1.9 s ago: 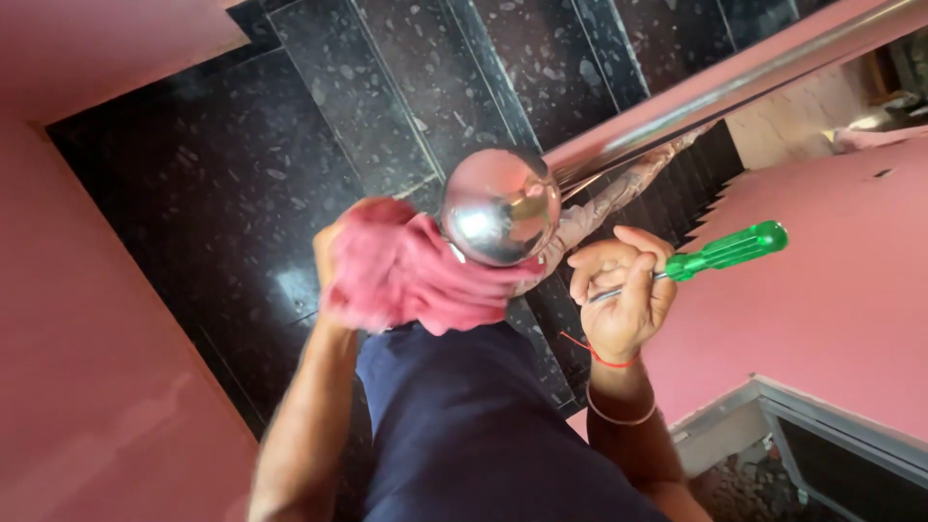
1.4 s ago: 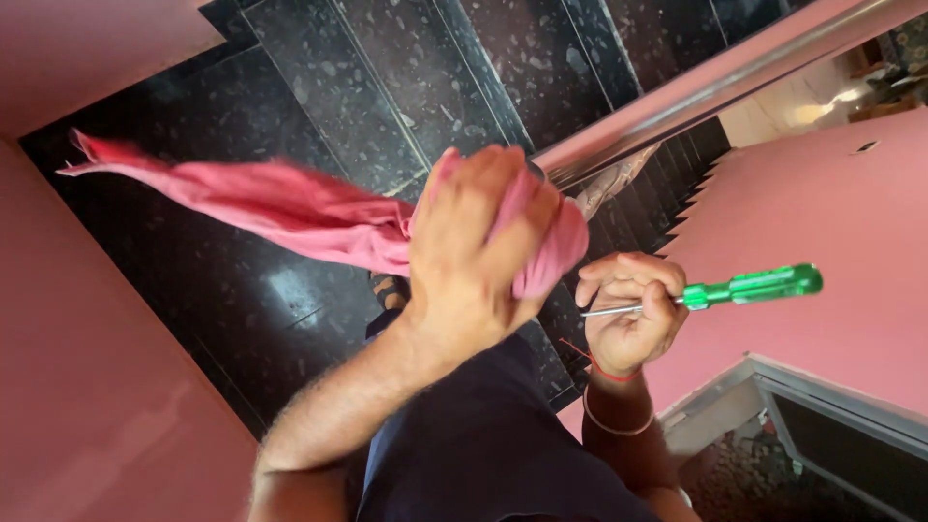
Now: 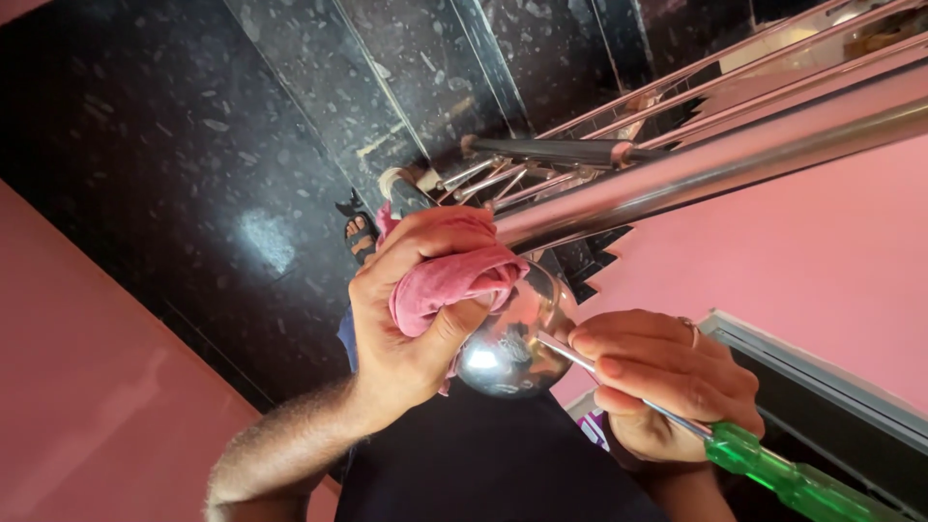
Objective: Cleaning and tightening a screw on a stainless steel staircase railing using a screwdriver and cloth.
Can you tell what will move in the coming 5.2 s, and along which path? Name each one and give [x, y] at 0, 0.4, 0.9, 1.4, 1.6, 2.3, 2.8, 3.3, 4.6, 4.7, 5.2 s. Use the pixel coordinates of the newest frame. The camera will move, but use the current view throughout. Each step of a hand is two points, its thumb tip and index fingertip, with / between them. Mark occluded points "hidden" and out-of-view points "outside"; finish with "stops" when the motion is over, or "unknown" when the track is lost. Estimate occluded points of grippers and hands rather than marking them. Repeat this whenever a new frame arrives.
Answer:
pink cloth: [452, 286] [449, 282] [444, 285] [441, 283] [437, 282] [429, 288] [430, 292] [424, 288] [433, 288] [437, 295] [441, 296]
green-handled screwdriver: [732, 447] [722, 440] [730, 428] [717, 503] [660, 519] outside outside outside outside outside outside
left hand: [494, 296]/[489, 255] [495, 288]/[491, 252] [486, 290]/[484, 248] [479, 294]/[476, 250] [479, 294]/[470, 253] [476, 302]/[463, 257] [471, 301]/[468, 261] [464, 296]/[466, 259] [470, 298]/[475, 261] [467, 299]/[475, 260] [468, 299]/[474, 273]
right hand: [608, 384]/[611, 353] [581, 373]/[594, 348] [604, 375]/[609, 342] [604, 422]/[611, 395] [535, 423]/[560, 405] [550, 435]/[577, 405] [577, 481]/[597, 450] [547, 479]/[570, 453] [525, 455]/[550, 448] [583, 466]/[601, 453] [568, 452]/[587, 451]

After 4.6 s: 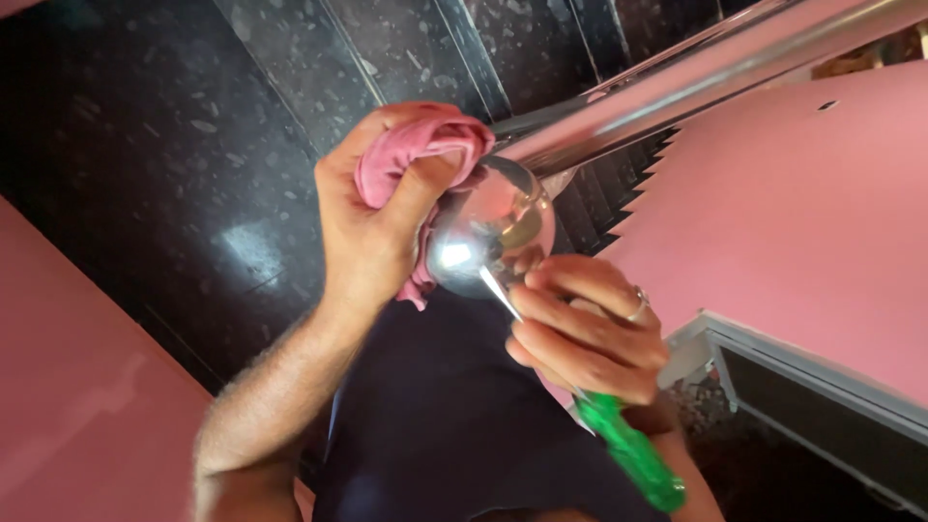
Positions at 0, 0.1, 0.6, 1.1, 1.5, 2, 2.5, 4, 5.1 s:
pink cloth: [410, 152] [415, 160] [419, 162] [417, 179] [416, 183] [414, 179] [405, 177] [516, 269] [287, 322]
green-handled screwdriver: [597, 409] [659, 419] [639, 401] [618, 427] [619, 431] [613, 429] [598, 428] [738, 347] [575, 383]
left hand: [447, 160]/[452, 126] [445, 163]/[452, 127] [445, 164]/[452, 143] [447, 178]/[452, 163] [450, 180]/[455, 165] [446, 179]/[446, 159] [440, 179]/[440, 160] [532, 281]/[523, 245] [247, 311]/[258, 289]
right hand: [504, 336]/[528, 318] [562, 346]/[579, 328] [548, 344]/[565, 333] [526, 342]/[543, 326] [529, 338]/[545, 321] [521, 342]/[537, 321] [503, 340]/[523, 317] [720, 310]/[699, 280] [502, 372]/[495, 367]

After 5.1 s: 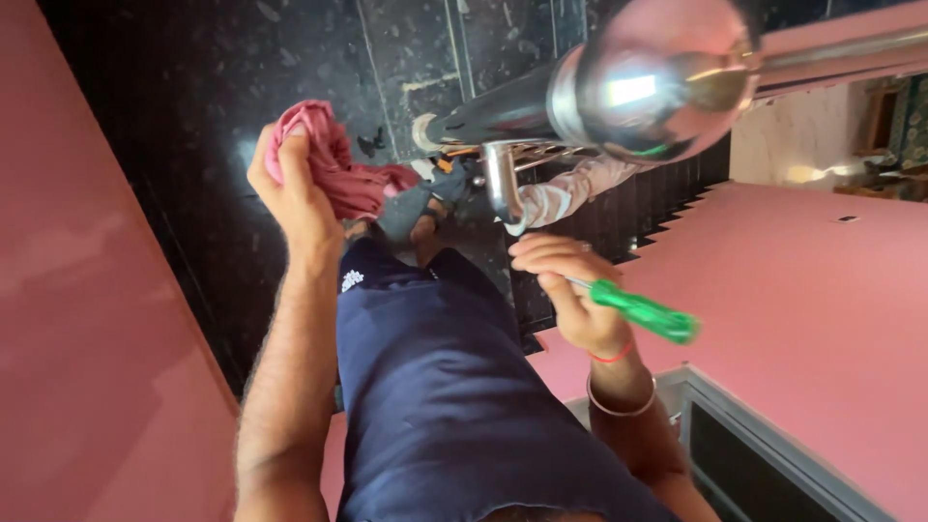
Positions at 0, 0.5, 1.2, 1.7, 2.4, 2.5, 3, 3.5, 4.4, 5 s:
pink cloth: [331, 162] [304, 195] [324, 192] [384, 132] [419, 116] [417, 115] [408, 112] [398, 136] [296, 330] [362, 270]
green-handled screwdriver: [616, 299] [432, 211] [422, 220] [505, 195] [522, 138] [548, 177] outside [499, 224] [483, 291] [545, 271]
dark blue cloth with white and orange patches: [428, 188] [428, 188] [410, 182] [620, 55] [515, 86] [532, 94] [513, 6] [479, 98] [375, 287] [364, 176]
left hand: [298, 131]/[315, 116] [280, 177]/[293, 171] [302, 178]/[315, 171] [350, 123]/[381, 105] [400, 85]/[427, 64] [397, 81]/[426, 60] [381, 71]/[408, 53] [375, 97]/[397, 80] [295, 340]/[308, 333] [381, 264]/[377, 268]
right hand: [541, 269]/[534, 265] [442, 229]/[444, 228] [430, 229]/[433, 233] [587, 74]/[590, 21] [556, 63]/[570, 42] [575, 99]/[584, 76] outside [533, 134]/[535, 120] [472, 258]/[463, 270] [556, 309]/[551, 299]

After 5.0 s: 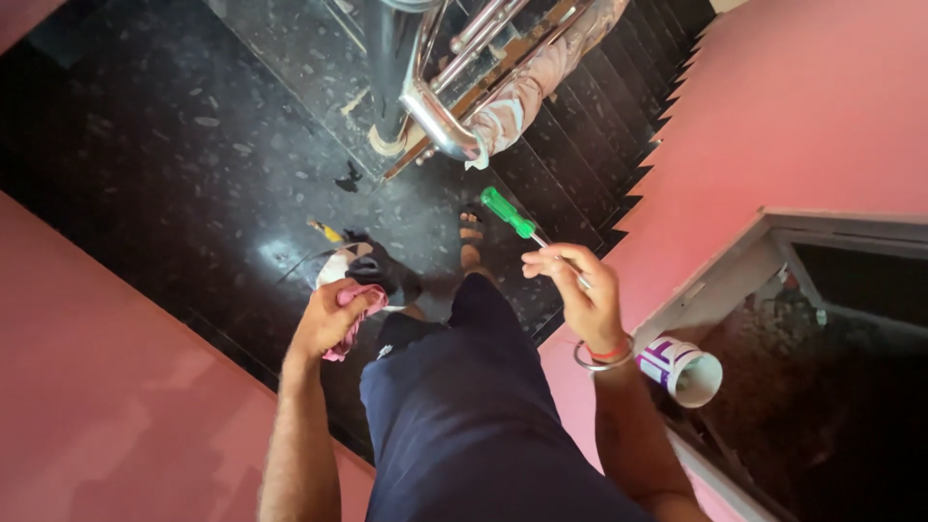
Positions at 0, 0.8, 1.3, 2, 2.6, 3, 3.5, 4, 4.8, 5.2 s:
pink cloth: [355, 312] [445, 267] [374, 240] [376, 184] [375, 179] [372, 180] [372, 178] [375, 181] [391, 205] [388, 189]
green-handled screwdriver: [522, 225] [563, 182] [433, 183] [404, 156] [382, 156] [373, 155] [374, 147] [381, 131] [387, 165] [470, 186]
left hand: [369, 296]/[371, 301] [412, 260]/[422, 248] [382, 220]/[363, 203] [375, 160]/[364, 140] [386, 153]/[383, 139] [382, 155]/[378, 138] [381, 153]/[380, 136] [384, 155]/[382, 139] [397, 181]/[381, 161] [384, 162]/[383, 145]
right hand: [553, 259]/[543, 251] [555, 161]/[551, 154] [459, 187]/[440, 175] [421, 177]/[411, 153] [402, 182]/[386, 161] [393, 183]/[379, 162] [396, 167]/[379, 147] [420, 130]/[386, 123] [402, 160]/[393, 156] [454, 172]/[440, 151]

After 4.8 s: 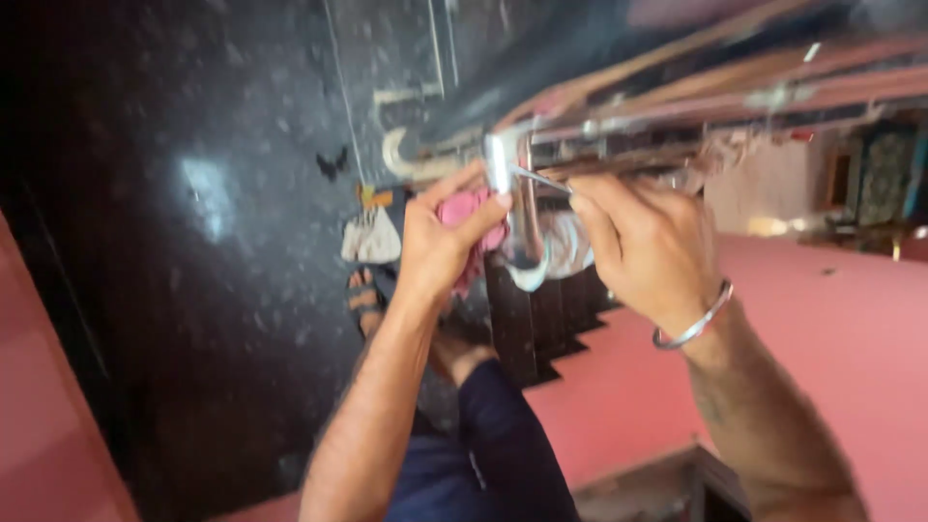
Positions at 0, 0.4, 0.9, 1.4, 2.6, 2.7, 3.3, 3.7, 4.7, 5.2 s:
pink cloth: [467, 222] [467, 199] [490, 212] [490, 198] [407, 159] [406, 164] [419, 141] [422, 155] [417, 163] [414, 142]
green-handled screwdriver: [545, 180] [608, 267] [656, 266] [607, 226] [513, 233] [504, 233] [508, 237] [505, 245] stops
left hand: [504, 201]/[487, 163] [489, 167]/[494, 147] [519, 195]/[501, 139] [530, 182]/[507, 119] [524, 162]/[531, 153] [520, 159]/[524, 137] [535, 175]/[533, 143] [535, 169]/[534, 135] [530, 171]/[531, 137] [527, 175]/[531, 141]
right hand: [573, 187]/[567, 175] [598, 239]/[592, 203] [626, 282]/[622, 221] [550, 175]/[563, 154] [519, 222]/[545, 188] [508, 230]/[529, 195] [523, 236]/[529, 198] [524, 244]/[533, 211] [521, 244]/[527, 211] [518, 250]/[528, 215]

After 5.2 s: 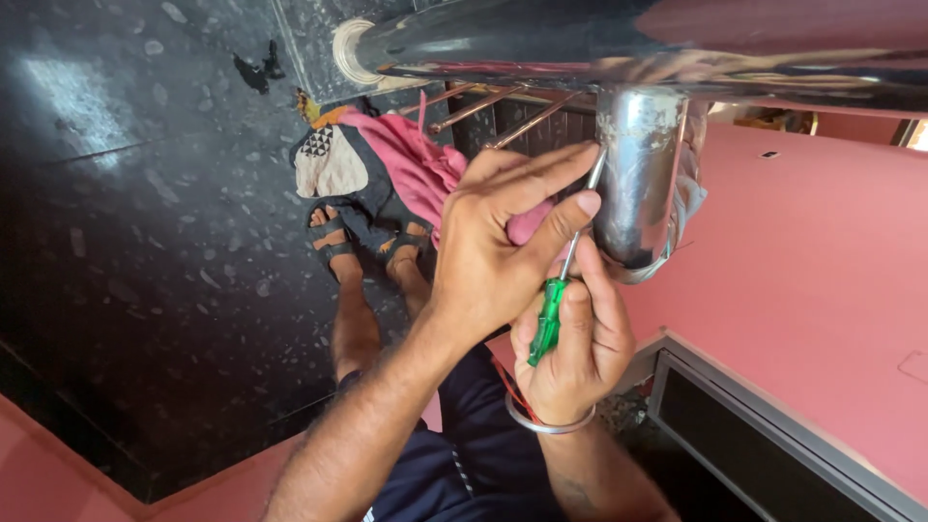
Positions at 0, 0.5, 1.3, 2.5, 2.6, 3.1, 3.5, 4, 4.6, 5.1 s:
pink cloth: [420, 167] [416, 181] [422, 174] [459, 136] [444, 146] [502, 208] [530, 212] [424, 202] [428, 194] [410, 182]
green-handled screwdriver: [555, 290] [561, 286] [566, 289] [632, 328] [629, 328] [602, 311] [590, 286] [576, 286] stops
left hand: [594, 207]/[595, 155] [600, 195]/[598, 141] [600, 202]/[590, 147] [528, 81]/[503, 116] [519, 96]/[497, 128] [560, 153]/[559, 128] [599, 195]/[596, 157] [606, 204]/[611, 158] [607, 197]/[612, 150] [604, 196]/[607, 149]
right hand: [576, 292]/[582, 240] [586, 283]/[584, 238] [595, 288]/[589, 244] [674, 329]/[672, 286] [666, 329]/[661, 284] [616, 316]/[618, 259] [605, 293]/[608, 235] [577, 296]/[598, 242] [583, 291]/[600, 240] [586, 293]/[600, 239]

